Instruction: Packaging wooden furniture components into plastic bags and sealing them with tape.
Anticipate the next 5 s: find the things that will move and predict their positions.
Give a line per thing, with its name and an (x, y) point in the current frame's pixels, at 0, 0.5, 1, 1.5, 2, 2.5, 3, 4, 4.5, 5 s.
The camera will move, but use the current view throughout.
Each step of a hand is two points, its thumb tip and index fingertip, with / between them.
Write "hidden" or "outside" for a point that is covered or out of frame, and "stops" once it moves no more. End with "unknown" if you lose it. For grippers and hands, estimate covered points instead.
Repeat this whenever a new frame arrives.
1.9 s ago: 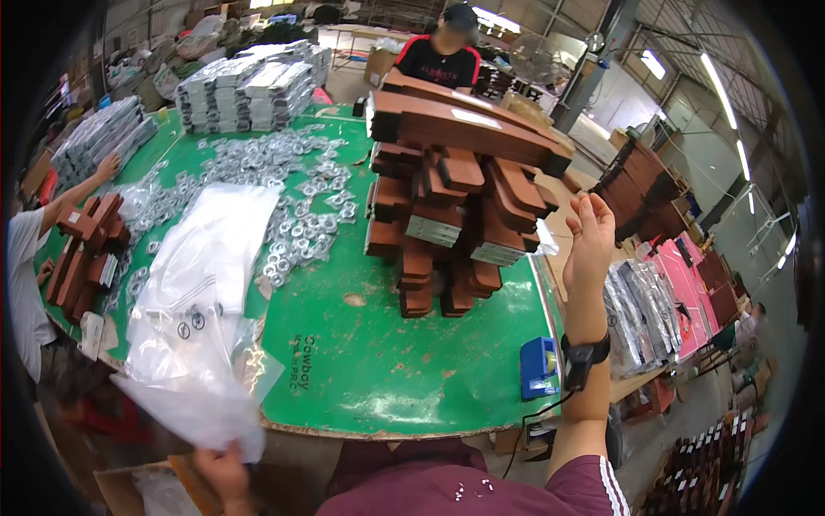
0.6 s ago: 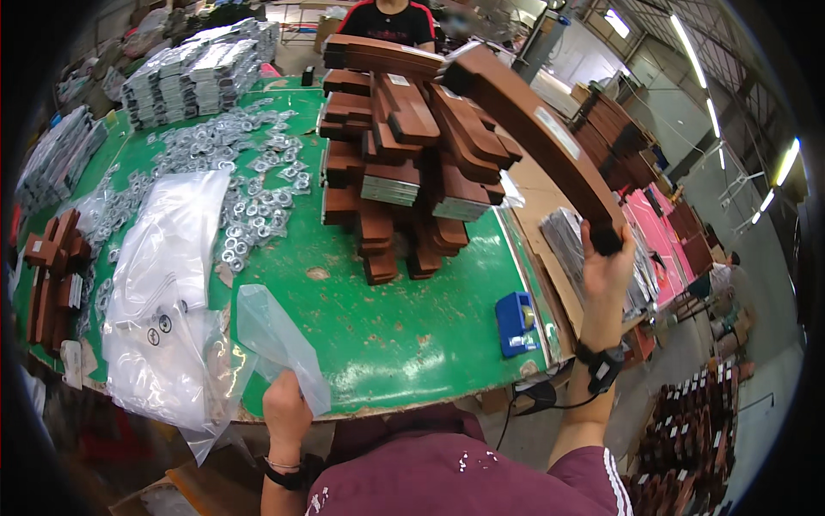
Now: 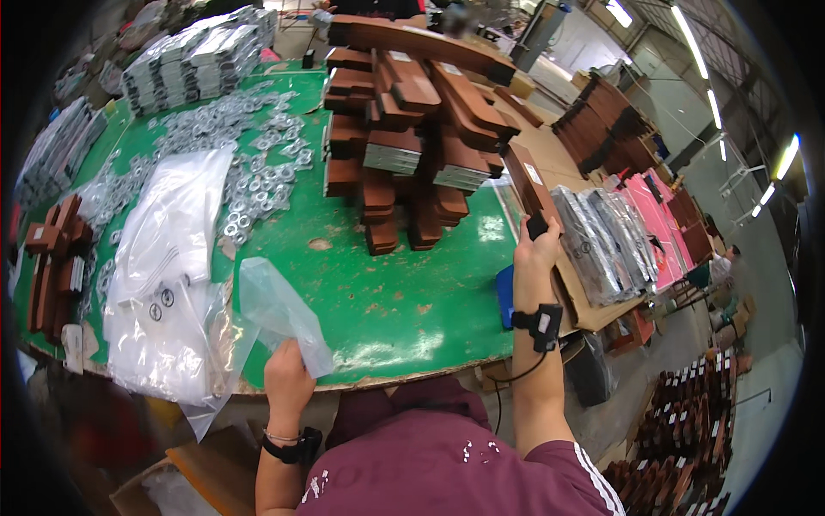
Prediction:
small clear plastic bag: (284, 312) (240, 322) (270, 322) (331, 312) (355, 296) (354, 309) (357, 301) (347, 310) stops
brown wooden leg with white label: (531, 184) (499, 216) (494, 218) (494, 218) (494, 218) (493, 214) (532, 202) (520, 220) stops
brown wooden leg with metal plate: hidden hidden hidden hidden hidden (489, 223) (489, 223) (553, 218) (324, 327) (346, 317)
left hand: (308, 357)/(303, 351) (290, 350)/(288, 332) (279, 345)/(292, 324) (271, 347)/(261, 328) (349, 361)/(328, 324) (366, 363)/(375, 330) (381, 368)/(373, 331) (384, 365)/(404, 318) (425, 359)/(420, 320) (381, 400)/(374, 372)
right hand: (552, 216)/(550, 220) (515, 237)/(502, 233) (366, 311)/(355, 289) (378, 278)/(371, 264) (422, 277)/(421, 255) (481, 219)/(501, 216) (524, 205)/(536, 203) (559, 197)/(555, 200) (407, 365)/(373, 306) (403, 336)/(376, 292)

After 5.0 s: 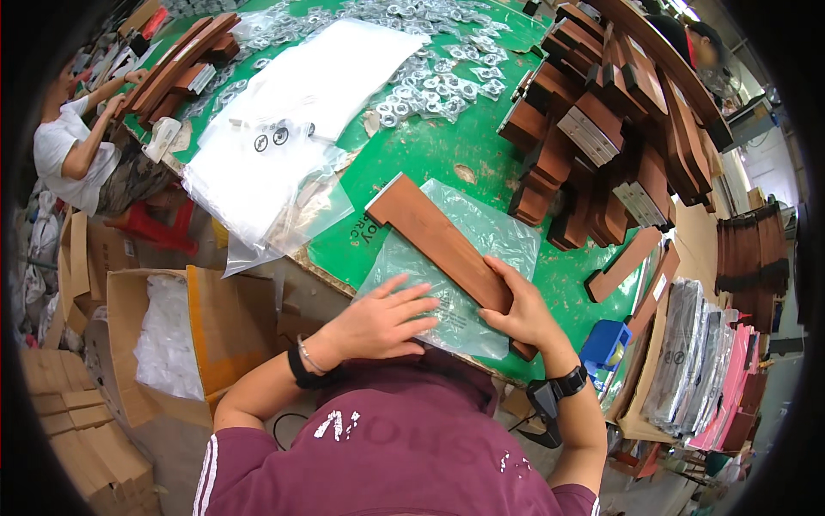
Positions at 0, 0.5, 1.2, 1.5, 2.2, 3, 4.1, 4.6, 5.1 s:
small clear plastic bag: (458, 268) (456, 259) (468, 243) (465, 245) (442, 247) (443, 253) (443, 253) (449, 259) (436, 250)
brown wooden leg with metal plate: (447, 258) (436, 272) (452, 274) (451, 277) (428, 274) (447, 283) stops
brown wooden leg with metal plate: (625, 263) (625, 263) (625, 263) (625, 263) (625, 263) (625, 263) (629, 271) (649, 300) (664, 289)
large clear bag with printed symbols: (273, 181) (273, 181) (273, 181) (273, 181) (273, 181) (383, 23) (410, 89) stops
left hand: (417, 353)/(433, 325) (383, 308)/(384, 300) (404, 235)/(398, 233) (406, 232)/(401, 230) (373, 238)/(379, 223) (342, 135)/(366, 110) (400, 184)/(427, 150) (412, 297)/(442, 262) (468, 287)/(474, 251)
right hand: (484, 312)/(490, 255) (491, 323)/(487, 273) (488, 352)/(510, 299) (503, 307)/(517, 291) (476, 299)/(492, 288) (630, 276)/(639, 273) (625, 276)/(635, 277) (628, 328)/(643, 315) (560, 354)/(606, 316)

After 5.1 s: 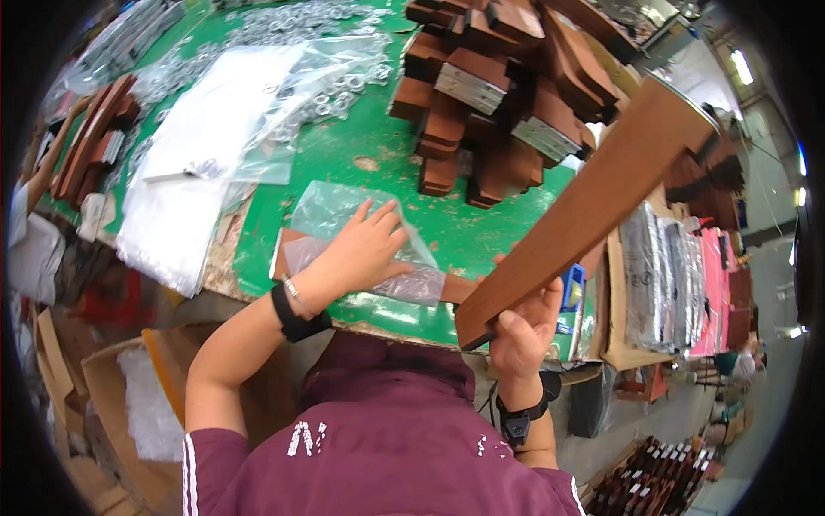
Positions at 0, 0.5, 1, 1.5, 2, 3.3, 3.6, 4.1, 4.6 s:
small clear plastic bag: (363, 245) (389, 235) (389, 235) (389, 235) (372, 226) (352, 265) (348, 272) (359, 268) (372, 263)
brown wooden leg with white label: (601, 221) (601, 221) (601, 221) (601, 221) (601, 221) (601, 221) (605, 223) (623, 223) (427, 174)
brown wooden leg with metal plate: (586, 213) (337, 225) (343, 263) (357, 265) (358, 264) (393, 272) (388, 275) (375, 268) (371, 268)
left hand: (403, 272)/(398, 235) (412, 263)/(400, 205) (314, 287)/(258, 252) (342, 295)/(320, 231) (365, 296)/(368, 236) (388, 316)/(395, 276) (389, 337)/(405, 297) (405, 344)/(412, 306) (409, 343)/(418, 308)
right hand: (506, 312)/(545, 260) (444, 322)/(434, 278) (460, 299)/(437, 281) (459, 298)/(437, 283) (402, 230)/(400, 195) (400, 334)/(399, 323) (593, 225)/(603, 224) (628, 237)/(625, 234) (531, 315)/(540, 281)

